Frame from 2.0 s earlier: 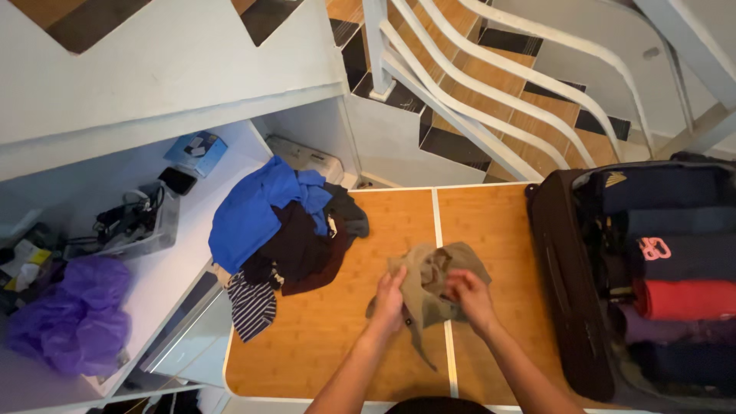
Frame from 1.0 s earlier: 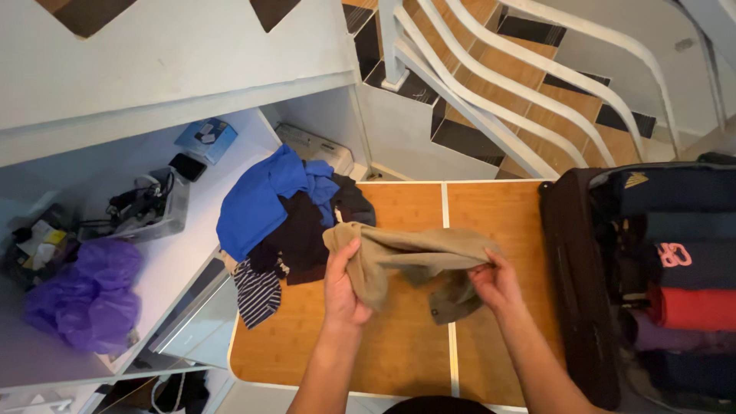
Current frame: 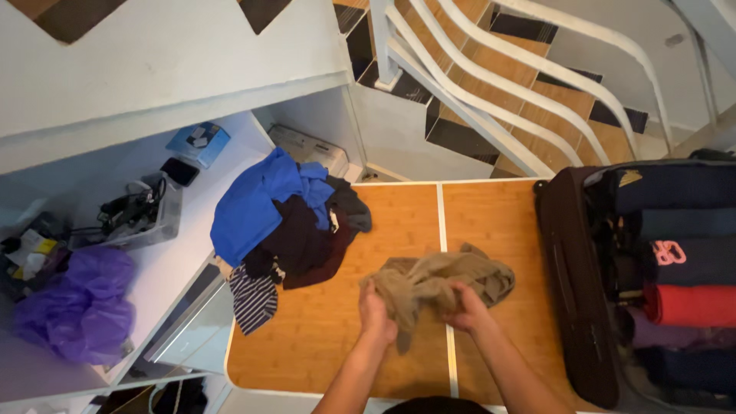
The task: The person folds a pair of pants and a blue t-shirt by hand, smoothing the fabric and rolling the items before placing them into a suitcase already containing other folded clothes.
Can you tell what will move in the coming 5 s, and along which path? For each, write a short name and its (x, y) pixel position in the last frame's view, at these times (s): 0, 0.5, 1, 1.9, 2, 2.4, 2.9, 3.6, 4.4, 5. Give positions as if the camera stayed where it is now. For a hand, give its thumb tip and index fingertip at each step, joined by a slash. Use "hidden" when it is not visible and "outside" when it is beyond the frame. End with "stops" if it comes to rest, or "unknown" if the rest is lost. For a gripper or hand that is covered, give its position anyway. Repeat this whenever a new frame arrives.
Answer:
khaki t-shirt: (435, 284) (409, 271) (416, 193) (434, 274) (433, 275) (434, 278) (432, 287) (418, 284) (395, 289) (417, 290)
left hand: (371, 280)/(385, 272) (328, 269)/(345, 258) (297, 172)/(310, 162) (362, 347)/(364, 346) (366, 348)/(365, 347) (352, 363)/(351, 358) (352, 348)/(335, 327) (322, 326)/(309, 300) (396, 377)/(393, 336) (397, 379)/(407, 350)
right hand: (451, 281)/(442, 279) (495, 241)/(478, 236) (530, 138)/(526, 132) (479, 317)/(482, 318) (471, 324)/(476, 326) (477, 343)/(472, 352) (451, 356)/(456, 358) (389, 348)/(387, 315) (491, 334)/(493, 318) (529, 342)/(552, 342)

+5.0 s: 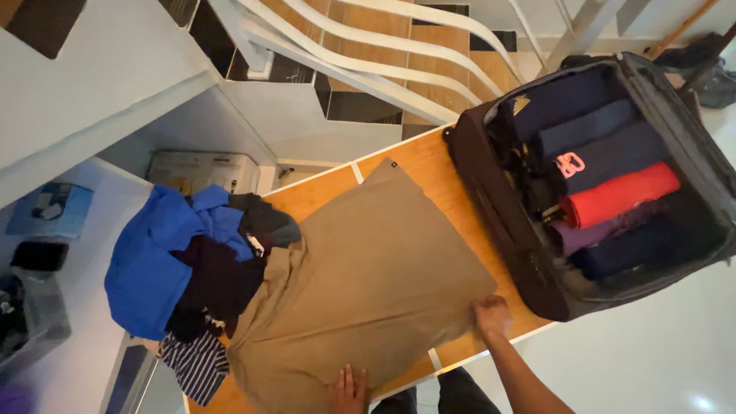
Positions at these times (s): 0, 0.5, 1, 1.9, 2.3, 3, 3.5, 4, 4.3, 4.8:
khaki t-shirt: (359, 290) (358, 287) (359, 295) (346, 283) (342, 283) (342, 285) (340, 287) (348, 277) (352, 278) (353, 281)
left hand: (368, 386)/(367, 353) (380, 402)/(378, 371) (370, 405)/(369, 374) (345, 356)/(338, 351) (328, 326)/(327, 325) (389, 318)/(372, 298) (394, 316)/(373, 293) (354, 348)/(334, 339) (317, 404)/outside outside
right hand: (474, 298)/(494, 290) (490, 280)/(479, 276) (493, 289)/(498, 279) (467, 254)/(467, 251) (445, 229)/(444, 231) (376, 308)/(366, 289) (422, 263)/(423, 235) (409, 292)/(410, 277) (366, 361)/(364, 354) (354, 362)/(359, 345)

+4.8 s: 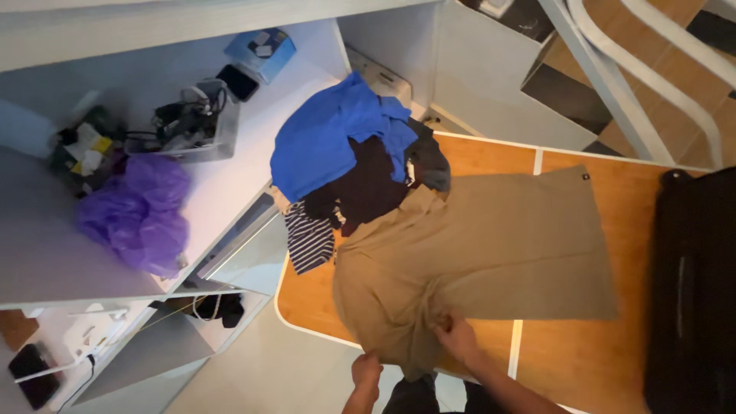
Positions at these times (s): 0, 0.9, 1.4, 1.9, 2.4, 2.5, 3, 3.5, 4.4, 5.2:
left hand: (376, 346)/(381, 356) (327, 275)/(328, 273) (347, 313)/(339, 304) (347, 309)/(345, 294) (414, 303)/(398, 276) (417, 302)/(393, 274) (419, 303)/(388, 272) (361, 280)/(347, 275) (348, 224)/(345, 222) (346, 284)/(364, 287)
right hand: (432, 324)/(442, 313) (431, 261)/(425, 253) (470, 301)/(467, 274) (462, 306)/(456, 280) (426, 308)/(423, 281) (438, 308)/(441, 278) (566, 283)/(589, 261) (488, 287)/(494, 268) (411, 260)/(409, 242) (378, 246)/(376, 241)

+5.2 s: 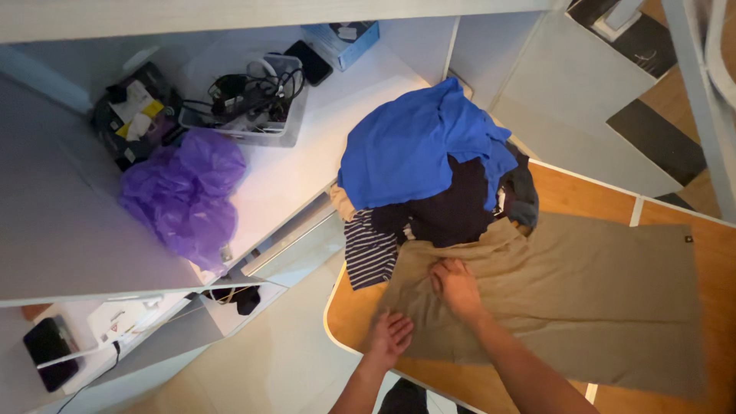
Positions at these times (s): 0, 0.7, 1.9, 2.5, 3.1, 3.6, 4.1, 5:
khaki t-shirt: (541, 299) (538, 301) (539, 303) (533, 302) (537, 346) (535, 347) (551, 349) (534, 336)
left hand: (387, 308)/(403, 312) (407, 281)/(409, 284) (427, 343)/(412, 311) (467, 350)/(448, 313) (467, 392)/(450, 351) (420, 348)/(418, 333) (411, 340)/(411, 338) (514, 275)/(522, 250)
right hand: (435, 278)/(433, 272) (459, 292)/(463, 283) (445, 341)/(444, 313) (573, 337)/(603, 322) (588, 399)/(626, 393) (573, 386)/(587, 373) (471, 364)/(470, 358) (644, 322)/(652, 310)

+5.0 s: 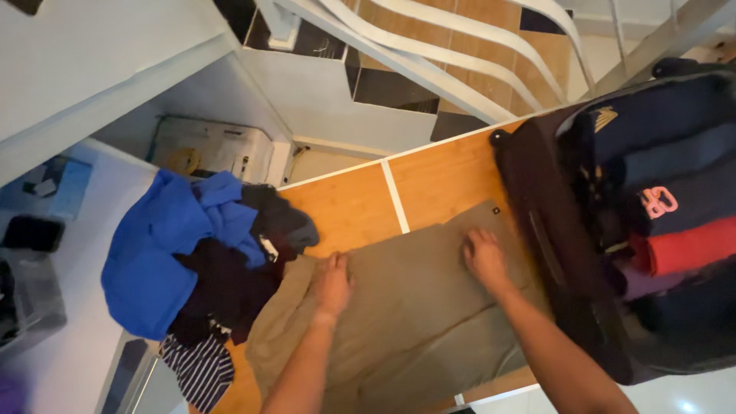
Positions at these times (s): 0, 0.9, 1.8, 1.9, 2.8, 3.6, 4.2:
khaki t-shirt: (393, 322) (400, 326) (404, 339) (404, 339) (406, 347) (406, 354) (414, 352)
left hand: (351, 279)/(343, 255) (328, 283)/(330, 280) (362, 364)/(356, 362) (368, 368)/(358, 369) (427, 334)/(405, 302) (358, 331)/(338, 308) (300, 332)/(287, 340)
right hand: (467, 247)/(466, 234) (488, 235)/(485, 226) (531, 296)/(528, 292) (530, 299)/(530, 299) (452, 306)/(459, 276) (420, 307)/(420, 290) (342, 348)/(349, 329)

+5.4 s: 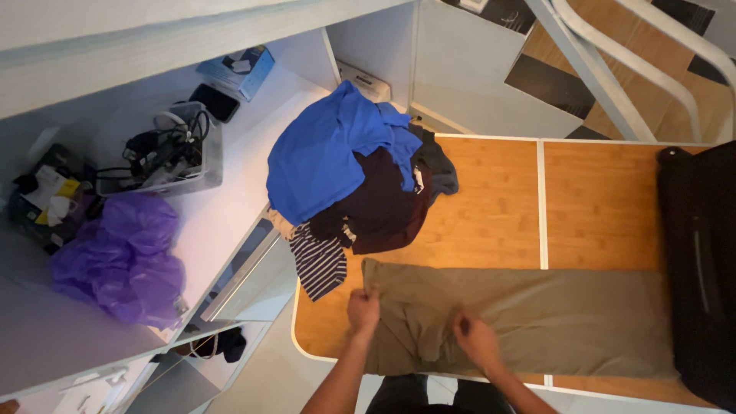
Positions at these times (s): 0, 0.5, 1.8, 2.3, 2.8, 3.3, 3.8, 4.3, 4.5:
khaki t-shirt: (515, 322) (519, 326) (514, 322) (513, 325) (513, 323) (512, 322) (507, 319) stops
left hand: (374, 289)/(369, 293) (398, 312)/(396, 310) (398, 354)/(395, 352) (395, 333)/(385, 326) (388, 318)/(385, 315) (392, 276)/(389, 280) (409, 311)/(399, 279) (403, 315)/(383, 273) (406, 311)/(387, 275)
right hand: (453, 325)/(457, 315) (442, 331)/(439, 336) (447, 347)/(449, 361) (425, 373)/(433, 329) (449, 327)/(450, 318) (455, 277)/(455, 269) (422, 314)/(423, 284) (429, 309)/(434, 275) (476, 297)/(487, 283)

